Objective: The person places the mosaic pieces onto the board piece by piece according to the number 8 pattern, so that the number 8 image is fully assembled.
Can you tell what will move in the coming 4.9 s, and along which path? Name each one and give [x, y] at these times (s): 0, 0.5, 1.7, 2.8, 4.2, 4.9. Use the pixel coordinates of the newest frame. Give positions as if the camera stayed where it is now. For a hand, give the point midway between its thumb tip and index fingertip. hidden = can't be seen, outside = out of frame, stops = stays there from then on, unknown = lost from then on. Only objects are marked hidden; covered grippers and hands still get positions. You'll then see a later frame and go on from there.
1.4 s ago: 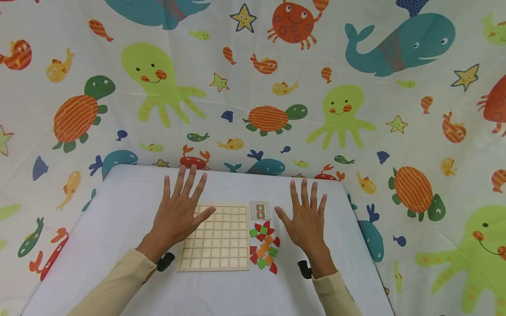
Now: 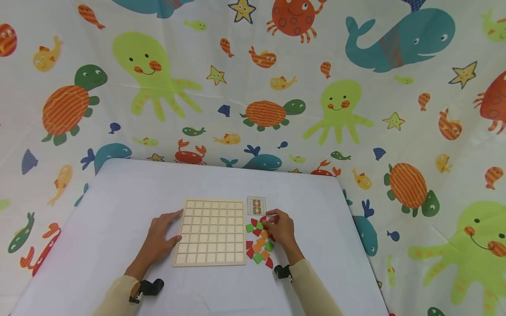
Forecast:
red quarter-circle tile: [263, 219] [263, 220] [217, 210] [206, 213] stops
right hand: [260, 218] [258, 219] [213, 209] [203, 211] [255, 223] [260, 233]

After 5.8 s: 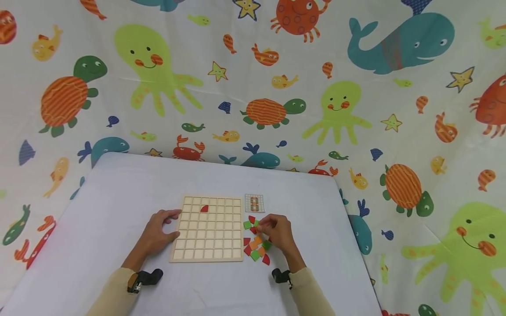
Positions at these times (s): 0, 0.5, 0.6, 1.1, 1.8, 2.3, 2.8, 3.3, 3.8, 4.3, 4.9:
orange square tile: [258, 225] [233, 217] [229, 214] [214, 209] stops
red quarter-circle tile: [265, 224] [265, 224] [265, 224] [265, 224] [265, 224] [265, 224] [265, 224] [265, 223] [262, 217] [247, 207] [227, 204]
right hand: [254, 226] [230, 215] [226, 213] [210, 207] [210, 207] [235, 207] [258, 216] [260, 223] [259, 218] [243, 209] [225, 209]

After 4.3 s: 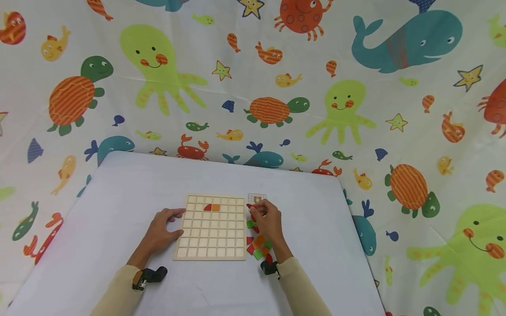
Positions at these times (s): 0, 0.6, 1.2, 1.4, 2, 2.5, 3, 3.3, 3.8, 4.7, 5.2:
red quarter-circle tile: [250, 206] [230, 203] [227, 200] [228, 200] [227, 204] [223, 207] stops
right hand: [246, 209] [228, 208] [222, 202] [222, 202] [220, 206] [215, 211] [216, 208] [219, 207] [242, 205] [255, 223] [251, 217]

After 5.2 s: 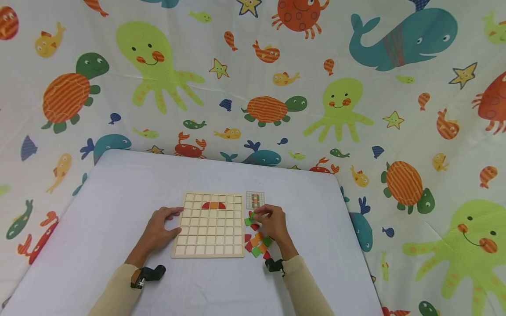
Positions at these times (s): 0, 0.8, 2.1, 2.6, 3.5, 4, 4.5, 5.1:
green square tile: [253, 216] [216, 210] [204, 213] stops
green square tile: [248, 221] [248, 221] [248, 221] [248, 221] [247, 222] [247, 220] [234, 214] [222, 213]
right hand: [249, 215] [212, 209] [204, 210] [232, 207] [242, 222] [242, 218] [229, 211] [218, 210]

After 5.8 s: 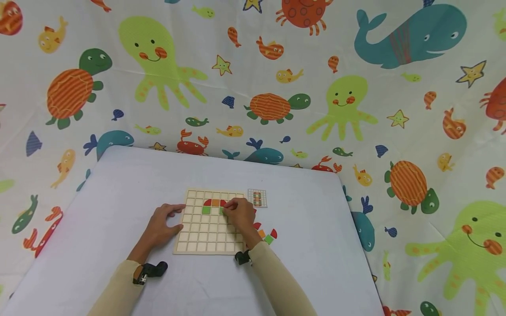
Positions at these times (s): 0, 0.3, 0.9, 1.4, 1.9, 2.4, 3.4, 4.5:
red quarter-circle tile: [253, 211] [253, 211] [253, 211] [253, 210] [251, 211] [233, 211] [206, 216] [205, 217]
right hand: [219, 209] [227, 206] [250, 206] [249, 211] [247, 212] [229, 212] [201, 217] [216, 213]

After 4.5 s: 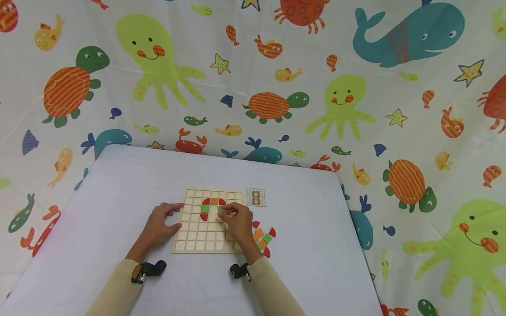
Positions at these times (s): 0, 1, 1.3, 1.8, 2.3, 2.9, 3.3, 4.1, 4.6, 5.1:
orange square tile: [259, 233] [259, 233] [259, 233] [261, 236] [258, 231] [236, 223] [223, 218] [214, 216] stops
right hand: [215, 212] [255, 227] [256, 233] [256, 236] [255, 231] [231, 221] [219, 217] [210, 215] [209, 216] [209, 219]

